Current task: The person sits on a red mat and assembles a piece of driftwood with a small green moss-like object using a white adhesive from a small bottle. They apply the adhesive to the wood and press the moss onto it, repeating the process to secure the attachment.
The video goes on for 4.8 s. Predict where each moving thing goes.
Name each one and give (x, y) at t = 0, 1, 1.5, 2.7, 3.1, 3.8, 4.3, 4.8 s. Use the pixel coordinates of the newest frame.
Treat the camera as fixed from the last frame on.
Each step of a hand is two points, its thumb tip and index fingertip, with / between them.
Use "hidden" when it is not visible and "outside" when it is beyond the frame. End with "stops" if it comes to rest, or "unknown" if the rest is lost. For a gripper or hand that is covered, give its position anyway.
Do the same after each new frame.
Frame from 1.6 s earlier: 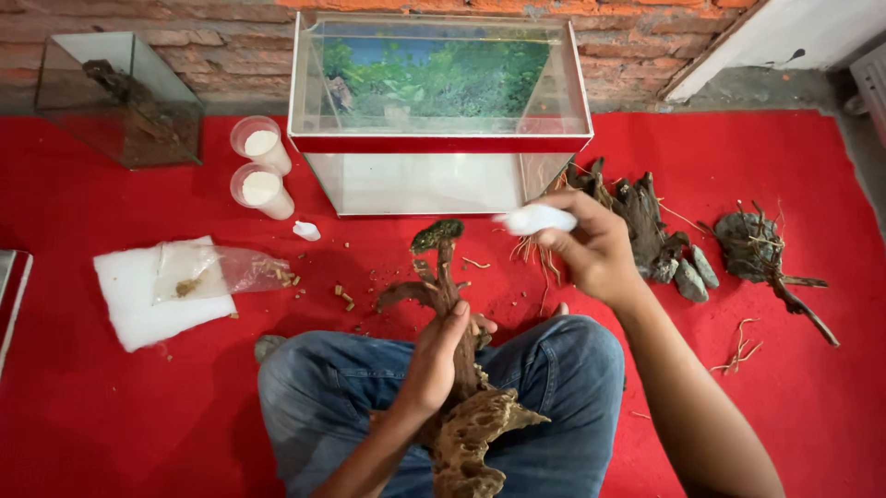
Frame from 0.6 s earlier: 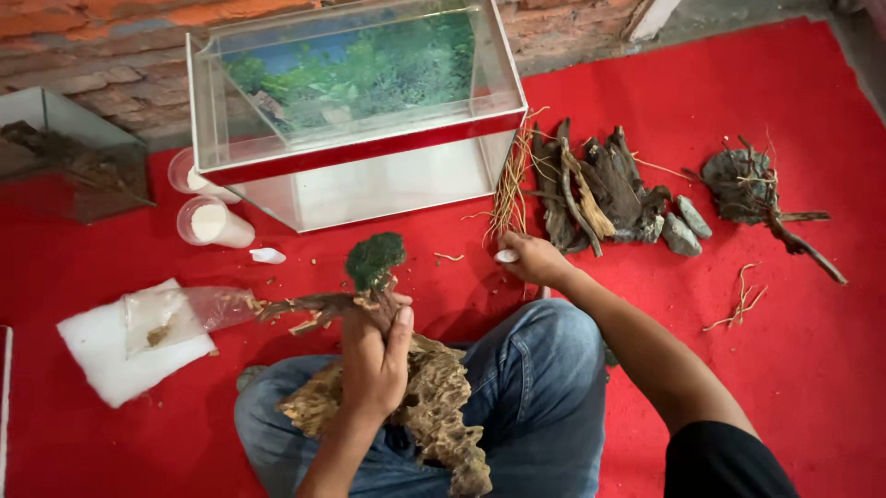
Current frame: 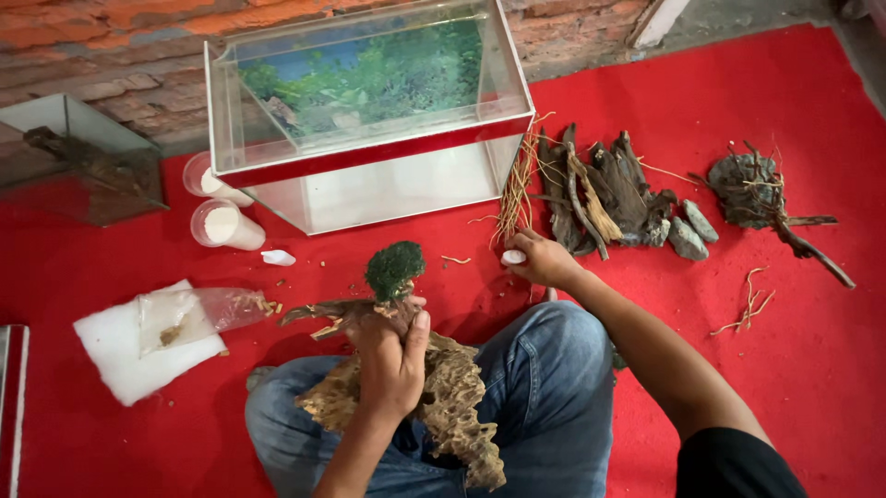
moss-topped driftwood tree: (422, 376) (408, 402) (409, 407) (410, 396) (385, 291) (397, 279) (392, 275) (394, 270)
left hand: (422, 321)/(421, 304) (421, 332)/(409, 352) (423, 338)/(408, 352) (414, 331)/(399, 335) (413, 260)/(398, 279) (422, 260)/(390, 230) (358, 308)/(347, 303) (356, 312)/(342, 304)
right hand: (507, 267)/(508, 249) (389, 372)/(363, 291) (391, 377)/(368, 292) (430, 307)/(428, 228) (435, 299)/(432, 262) (436, 257)/(434, 252) (428, 251)/(434, 254) (443, 248)/(448, 250)

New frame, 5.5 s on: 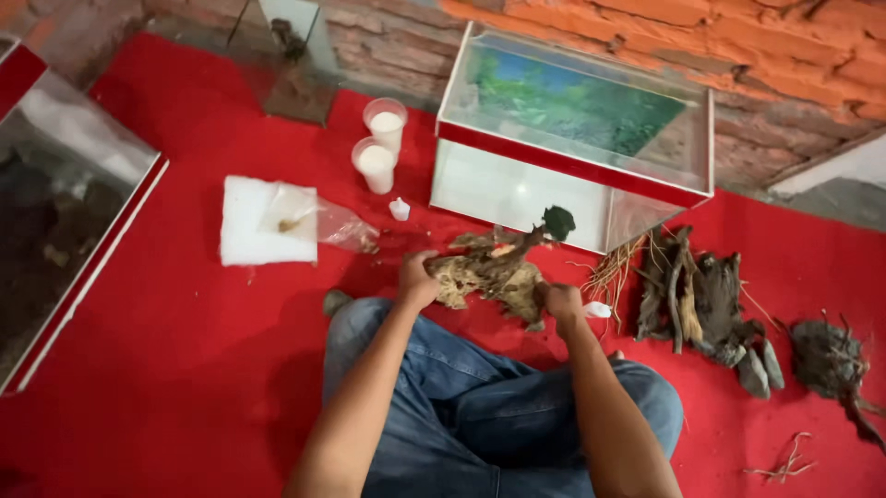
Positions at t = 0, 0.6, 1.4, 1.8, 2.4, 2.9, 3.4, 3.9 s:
moss-topped driftwood tree: (494, 271) (512, 288) (489, 270) (492, 272) (496, 272) (472, 264) (473, 264) (500, 277)
small green moss clump: hidden hidden (657, 435) (657, 396) (574, 281) (497, 267) (496, 263) (657, 335)
left hand: (436, 275)/(436, 251) (461, 293)/(460, 276) (443, 281)/(435, 262) (445, 282)/(434, 262) (444, 277)/(432, 262) (443, 272)/(429, 259) (443, 273)/(429, 259) (448, 278)/(438, 267)
right hand: (539, 282)/(540, 299) (541, 309)/(548, 315) (651, 432)/(662, 439) (652, 396)/(664, 389) (573, 289)/(583, 272) (492, 273)/(504, 256) (496, 267)/(505, 253) (667, 340)/(672, 329)

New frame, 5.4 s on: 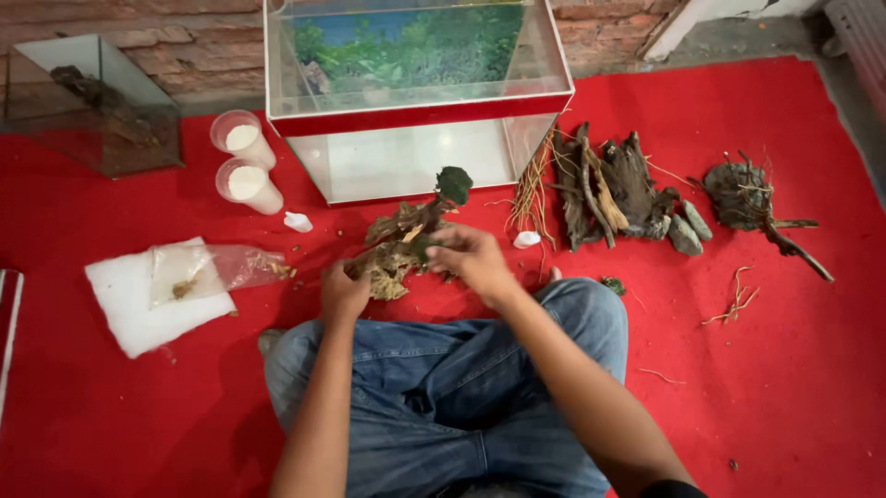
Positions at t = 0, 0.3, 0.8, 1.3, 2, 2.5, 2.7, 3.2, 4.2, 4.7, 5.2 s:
dark green moss clump: (424, 245) (403, 242) (414, 236) stops
left hand: (367, 272)/(351, 262) (366, 272)/(352, 263) (362, 272)/(349, 261) (363, 273)/(348, 264) (365, 273)/(350, 265) (364, 274)/(350, 264) (356, 268)/(341, 256) (410, 235)/(406, 235) (391, 247)/(394, 244) (410, 235)/(406, 239) (368, 255)/(382, 257)
right hand: (429, 254)/(433, 238) (408, 242)/(417, 230) (418, 235)/(436, 223) (417, 235)/(423, 220) (400, 250)/(413, 221) (403, 250)/(408, 224) (403, 250)/(409, 224) (408, 249)/(410, 222) (404, 250)/(412, 224) (410, 254)/(414, 219) (416, 262)/(425, 228)

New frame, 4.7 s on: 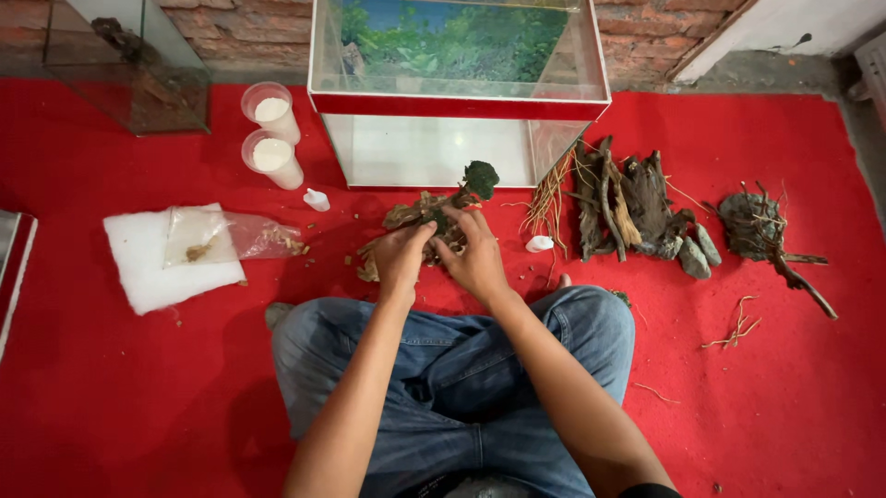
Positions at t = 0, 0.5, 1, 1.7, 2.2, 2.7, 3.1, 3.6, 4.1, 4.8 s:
dark green moss clump: hidden hidden hidden hidden hidden hidden (641, 337) (608, 329) (601, 325) (468, 260)
left hand: (436, 224)/(431, 228) (393, 238)/(404, 243) (438, 219)/(418, 196) (430, 214)/(425, 194) (360, 265)/(348, 250) (375, 266)/(365, 249) (311, 299)/(292, 283) (306, 298)/(286, 282) (352, 280)/(335, 262) (372, 275)/(362, 262)
right hand: (435, 243)/(444, 208) (440, 251)/(453, 218) (519, 280)/(519, 262) (565, 250)/(562, 236) (612, 314)/(626, 295) (597, 346)/(601, 334) (668, 322)/(640, 315) (622, 310)/(613, 315) (600, 333)/(610, 333) (469, 279)/(483, 247)

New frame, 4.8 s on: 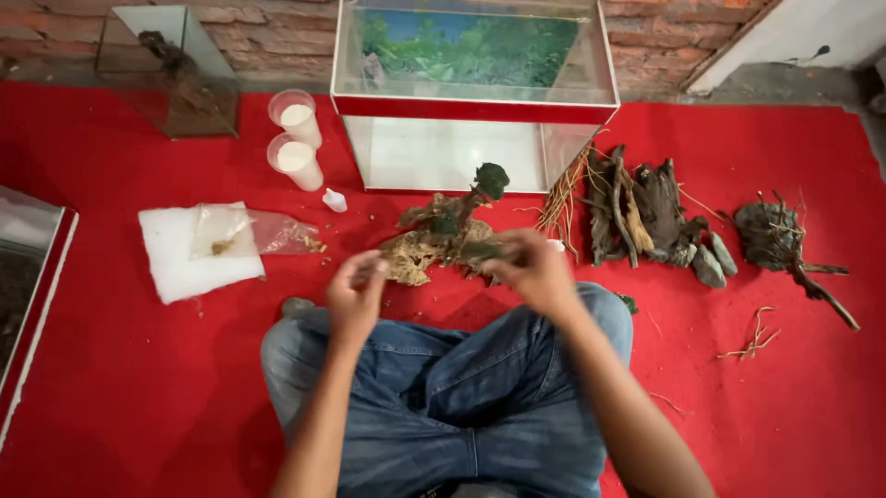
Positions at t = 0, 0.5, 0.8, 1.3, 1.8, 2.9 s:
dark green moss clump: (480, 252) (404, 250) (391, 220) (407, 221) (411, 219) (412, 235)
left hand: (387, 265)/(378, 253) (399, 246)/(391, 237) (390, 216)/(377, 201) (407, 218)/(398, 195) (420, 234)/(407, 201) (400, 219)/(394, 209)
right hand: (481, 270)/(495, 240) (410, 270)/(424, 246) (454, 281)/(461, 262) (458, 284)/(462, 269) (457, 287)/(461, 274) (413, 250)/(425, 235)

